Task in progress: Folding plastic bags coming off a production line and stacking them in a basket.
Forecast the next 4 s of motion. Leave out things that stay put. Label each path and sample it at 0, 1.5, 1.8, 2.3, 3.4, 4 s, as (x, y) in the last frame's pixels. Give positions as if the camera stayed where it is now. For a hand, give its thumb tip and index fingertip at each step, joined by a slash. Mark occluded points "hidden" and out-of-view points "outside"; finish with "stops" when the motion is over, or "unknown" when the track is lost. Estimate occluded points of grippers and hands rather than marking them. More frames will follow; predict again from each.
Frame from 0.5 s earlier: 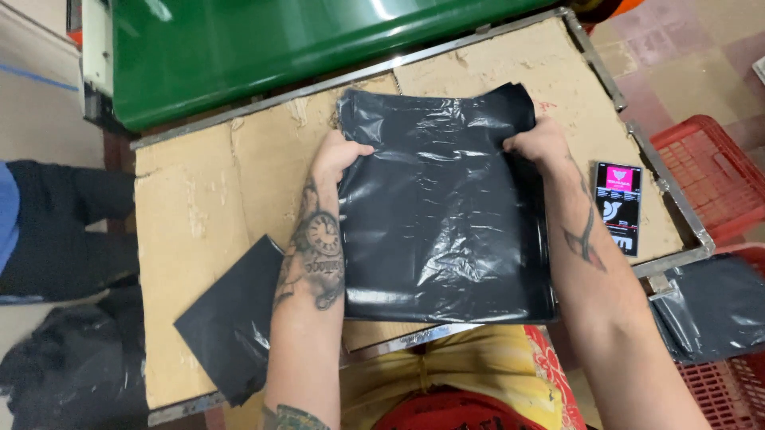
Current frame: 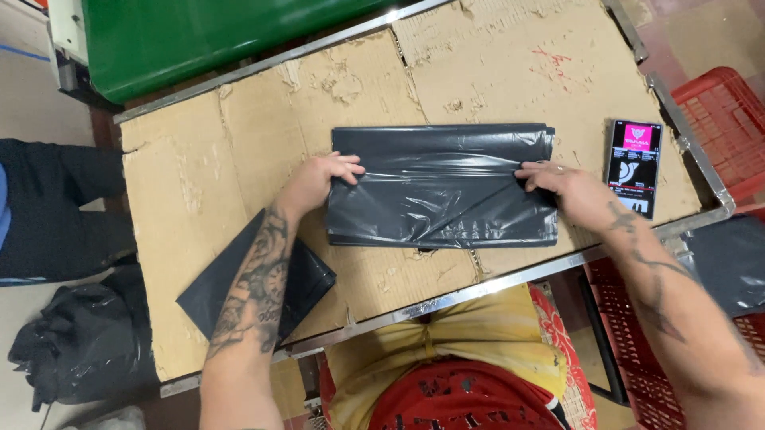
black plastic bag bundle: (442, 186) (475, 214) (464, 214) (239, 290) (263, 288) (254, 300)
left hand: (338, 176)/(353, 187) (487, 250)/(441, 210) (427, 252)/(392, 212) (186, 293)/(157, 272) (247, 307)/(203, 282) (247, 284)/(240, 269)
right hand: (548, 194)/(530, 190) (447, 178)/(431, 150) (486, 177)/(483, 163) (266, 277)/(270, 230) (215, 354)/(201, 279) (257, 267)/(266, 217)

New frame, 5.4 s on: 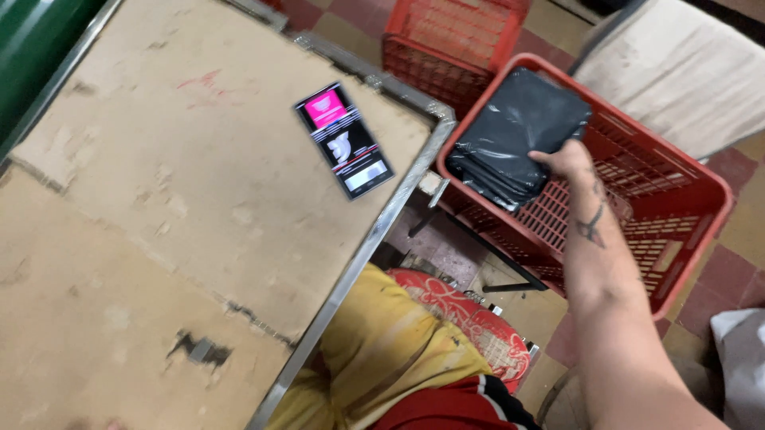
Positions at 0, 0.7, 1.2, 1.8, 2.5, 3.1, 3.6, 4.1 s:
black plastic bag bundle: (520, 134) (403, 298) hidden hidden hidden hidden hidden hidden
left hand: (139, 405)/(114, 395) (42, 409)/(3, 401) (57, 405)/(28, 392) (60, 400)/(33, 388) (64, 398)/(34, 385) (68, 393)/(37, 381) (67, 397)/(35, 385) (67, 400)/(34, 387)
right hand: (525, 157)/(559, 145) (53, 276)/(30, 230) (100, 255)/(63, 214) (133, 265)/(126, 219) (138, 260)/(129, 218) (140, 251)/(134, 213) stops

